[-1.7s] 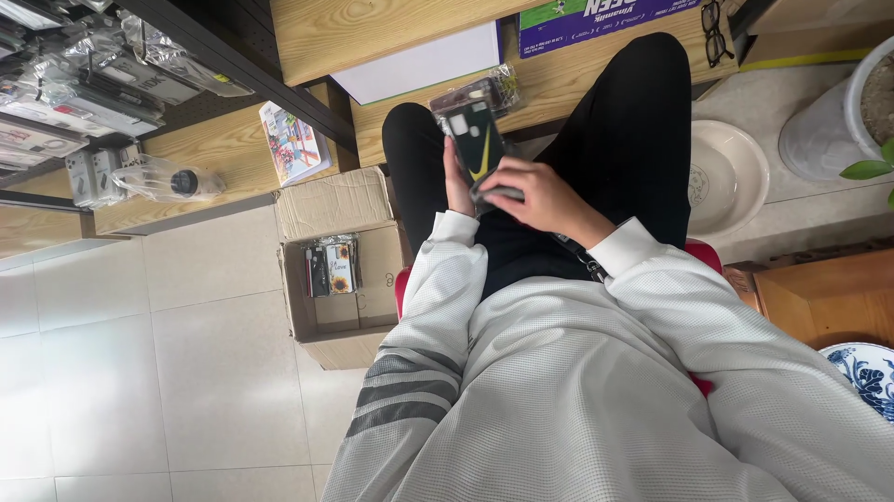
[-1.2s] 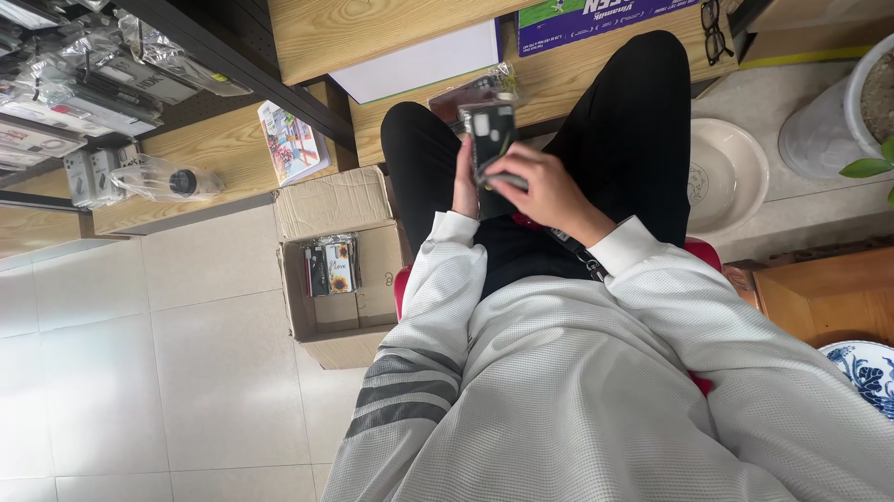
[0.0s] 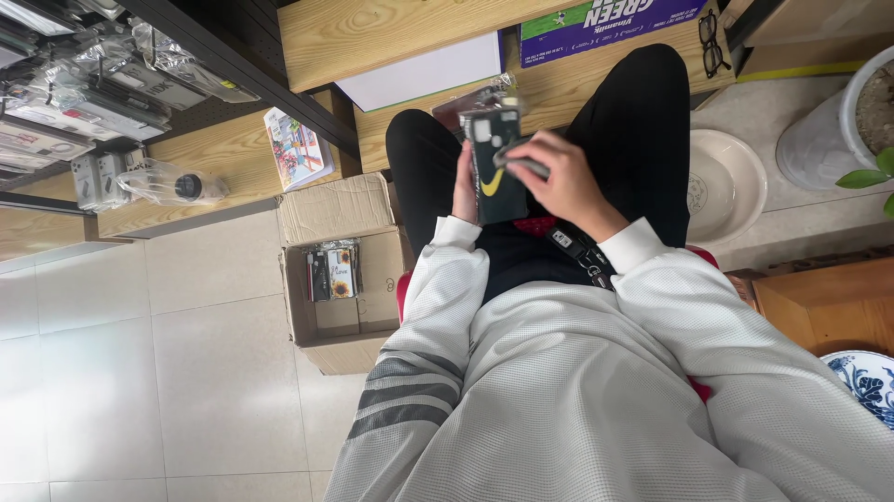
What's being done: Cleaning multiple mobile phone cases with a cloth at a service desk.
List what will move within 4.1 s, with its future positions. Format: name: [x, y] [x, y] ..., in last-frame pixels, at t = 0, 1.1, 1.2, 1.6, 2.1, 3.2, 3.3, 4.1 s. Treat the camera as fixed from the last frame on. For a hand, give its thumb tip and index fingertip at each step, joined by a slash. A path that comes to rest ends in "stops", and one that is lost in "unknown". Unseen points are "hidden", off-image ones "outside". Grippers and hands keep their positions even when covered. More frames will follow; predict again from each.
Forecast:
plastic-wrapped dark phone case with yellow swoosh: [496, 166] [498, 169] [508, 173] [505, 171] [518, 179] [504, 167] stops
small grey cloth: [525, 166] [529, 163] [549, 147] [531, 159] [544, 153] [514, 178] [515, 177] [524, 175]
left hand: [462, 138]/[485, 135] [467, 146]/[490, 141] [484, 148]/[512, 144] [482, 146]/[505, 142] [503, 152]/[519, 151] [464, 149]/[503, 140] [466, 150]/[506, 140] [471, 139]/[495, 142]
right hand: [513, 166]/[508, 160] [517, 161]/[514, 153] [535, 140]/[533, 134] [521, 152]/[516, 145] [533, 141]/[531, 134] [507, 173]/[503, 170] stops

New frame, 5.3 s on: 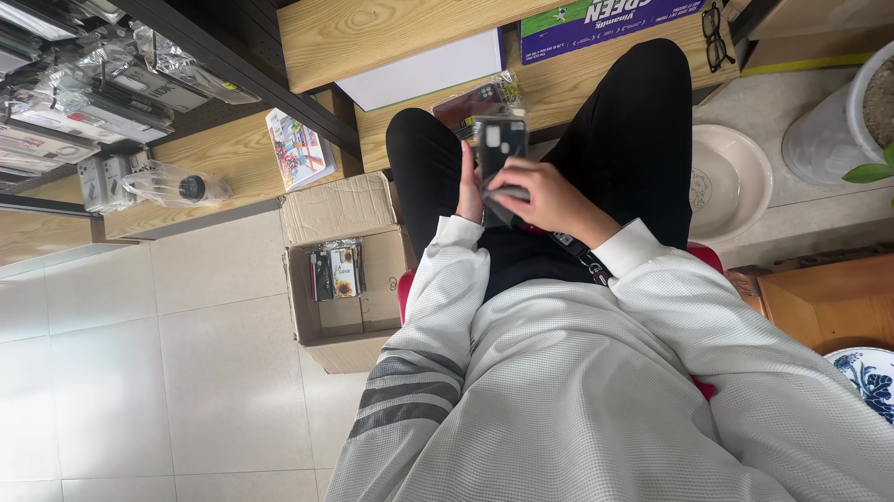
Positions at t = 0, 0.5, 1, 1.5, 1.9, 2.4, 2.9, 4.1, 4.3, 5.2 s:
plastic-wrapped dark phone case with yellow swoosh: [501, 167] [495, 166] [487, 164] [501, 169] [505, 173] [511, 177] [510, 180] [489, 164] [506, 165] [513, 190]
small grey cloth: [506, 199] [522, 172] [522, 188] [532, 175] [534, 172] [540, 159] [540, 160] [524, 197] [520, 191] [534, 161]
left hand: [467, 148]/[504, 155] [465, 139]/[501, 140] [457, 145]/[467, 139] [467, 148]/[489, 155] [499, 146]/[506, 152] [489, 148]/[507, 157] [489, 148]/[507, 155] [475, 143]/[474, 138] [499, 150]/[481, 131] [486, 155]/[523, 162]
right hand: [498, 196]/[494, 193] [509, 167]/[507, 160] [509, 183]/[507, 176] [518, 166]/[517, 156] [521, 163]/[519, 151] [528, 149]/[529, 138] [525, 150]/[526, 139] [507, 189]/[506, 182] [507, 178]/[507, 168] [524, 154]/[526, 145]

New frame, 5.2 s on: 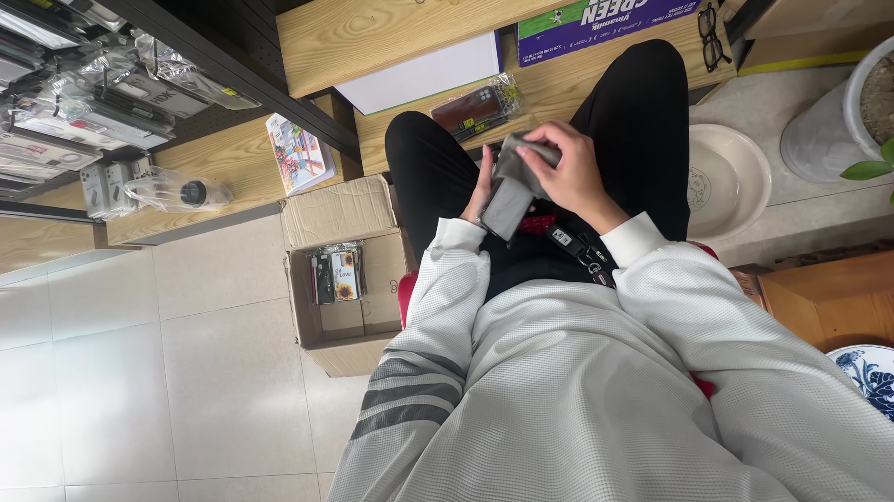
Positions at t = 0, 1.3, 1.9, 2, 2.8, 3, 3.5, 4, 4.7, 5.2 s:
plastic-wrapped dark phone case with yellow swoosh: [513, 188] [503, 178] [500, 178] [494, 173] [495, 173] [496, 173] [501, 175] stops
small grey cloth: [532, 159] [544, 150] [542, 154] [527, 171] [518, 181] [516, 184] [519, 177] [540, 148] [535, 159] [508, 180]
left hand: [485, 153]/[522, 160] [479, 148]/[515, 156] [479, 148]/[505, 155] [467, 148]/[489, 149] [495, 175]/[484, 146] [494, 174]/[485, 146] [472, 147]/[489, 150] [498, 178]/[500, 156] [492, 147]/[501, 145] [494, 149]/[509, 139]
right hand: [522, 151]/[524, 143] [530, 142]/[534, 134] [529, 150]/[529, 141] [519, 171]/[516, 162] [509, 183]/[506, 177] [508, 189]/[505, 182] [506, 179]/[505, 173] [525, 141]/[526, 134] [517, 153]/[517, 146] [499, 176]/[496, 171]

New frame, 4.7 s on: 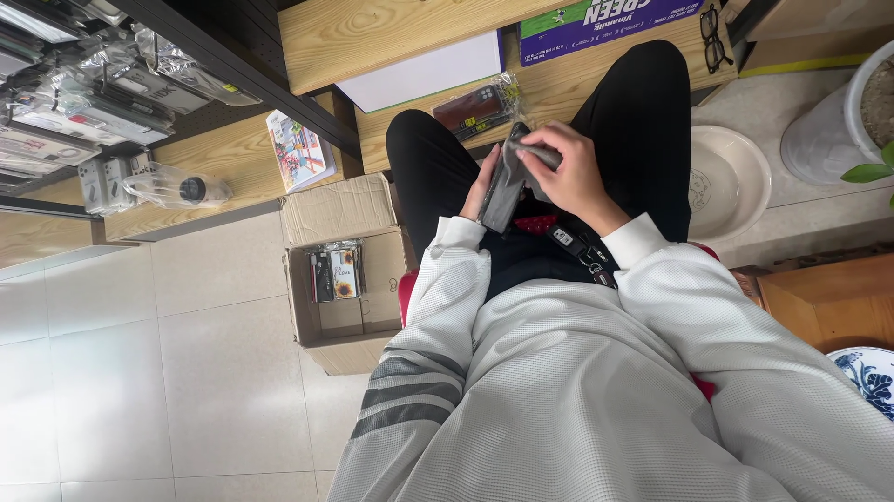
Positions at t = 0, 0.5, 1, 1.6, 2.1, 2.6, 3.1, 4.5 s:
plastic-wrapped dark phone case with yellow swoosh: [506, 181] [504, 180] [505, 183] [491, 160] [489, 164] [504, 170] [505, 171] [470, 153]
small grey cloth: [538, 160] [511, 182] [550, 147] [544, 162] [538, 169] [550, 157] stops
left hand: [494, 148]/[503, 146] [496, 149]/[511, 139] [501, 139]/[525, 152] [461, 138]/[475, 138] [472, 146]/[475, 138] [493, 146]/[490, 145] [498, 148]/[496, 145] [440, 147]/[449, 143]
right hand: [520, 154]/[520, 147] [502, 178]/[499, 172] [537, 133]/[541, 127] [524, 150]/[528, 140] [521, 163]/[519, 151] [529, 147]/[532, 135] [532, 147]/[534, 136] [538, 137]/[541, 127]

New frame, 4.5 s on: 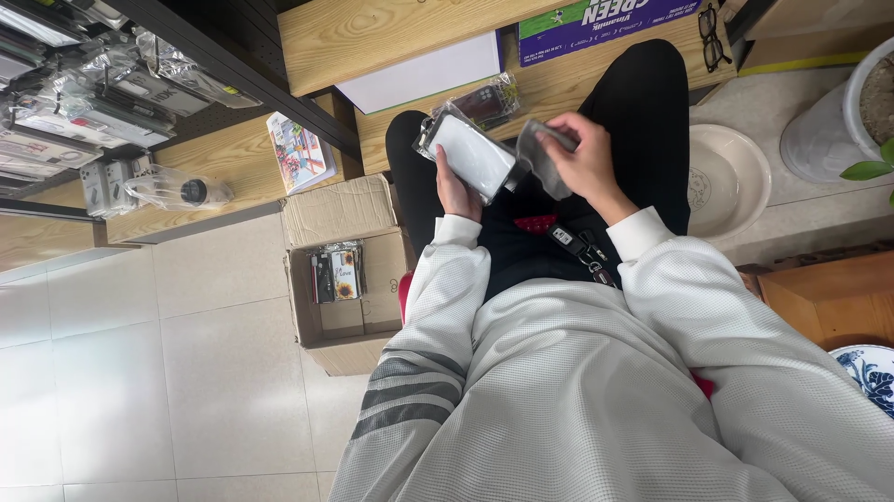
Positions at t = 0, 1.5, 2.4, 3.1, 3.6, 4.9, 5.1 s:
plastic-wrapped dark phone case with yellow swoosh: [471, 155] [463, 149] [498, 159] [506, 167] [503, 167] [510, 173] [511, 174]
small grey cloth: [545, 155] [522, 175] [550, 161] [551, 158] [547, 159] [555, 157] [556, 155]
left hand: [441, 149]/[450, 145] [461, 144]/[449, 144] [499, 155]/[483, 142] [515, 167]/[504, 153] [511, 167]/[500, 156] [518, 173]/[508, 163] [523, 172]/[513, 162]
right hand: [538, 139]/[541, 129] [508, 174]/[509, 168] [533, 158]/[532, 145] [533, 151]/[534, 141] [530, 153]/[531, 144] [536, 148]/[537, 139] [540, 148]/[541, 138]

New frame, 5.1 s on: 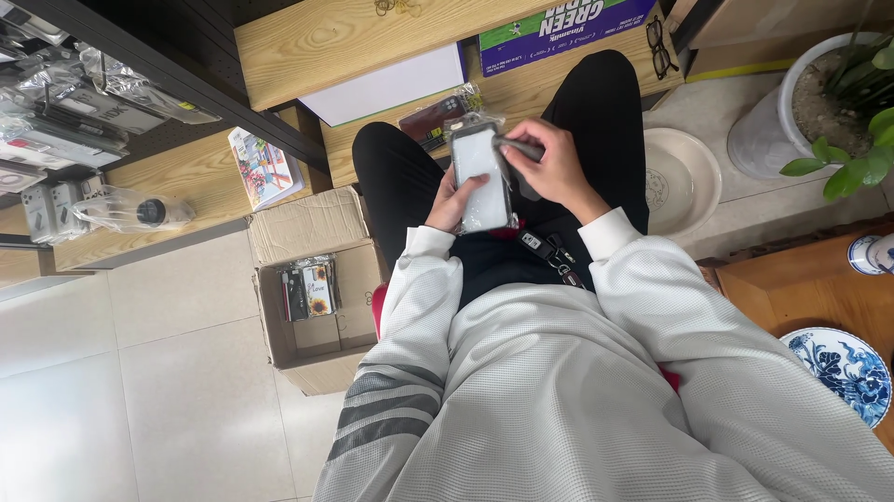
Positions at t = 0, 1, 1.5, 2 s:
plastic-wrapped dark phone case with yellow swoosh: [479, 179] [477, 175] [485, 179] [449, 143]
left hand: [490, 177]/[480, 167] [469, 167]/[459, 152] [468, 157]/[484, 148] [425, 125]/[460, 123]
right hand: [505, 153]/[505, 143] [509, 141]/[512, 132] [505, 151]/[507, 142] [516, 126]/[521, 123]

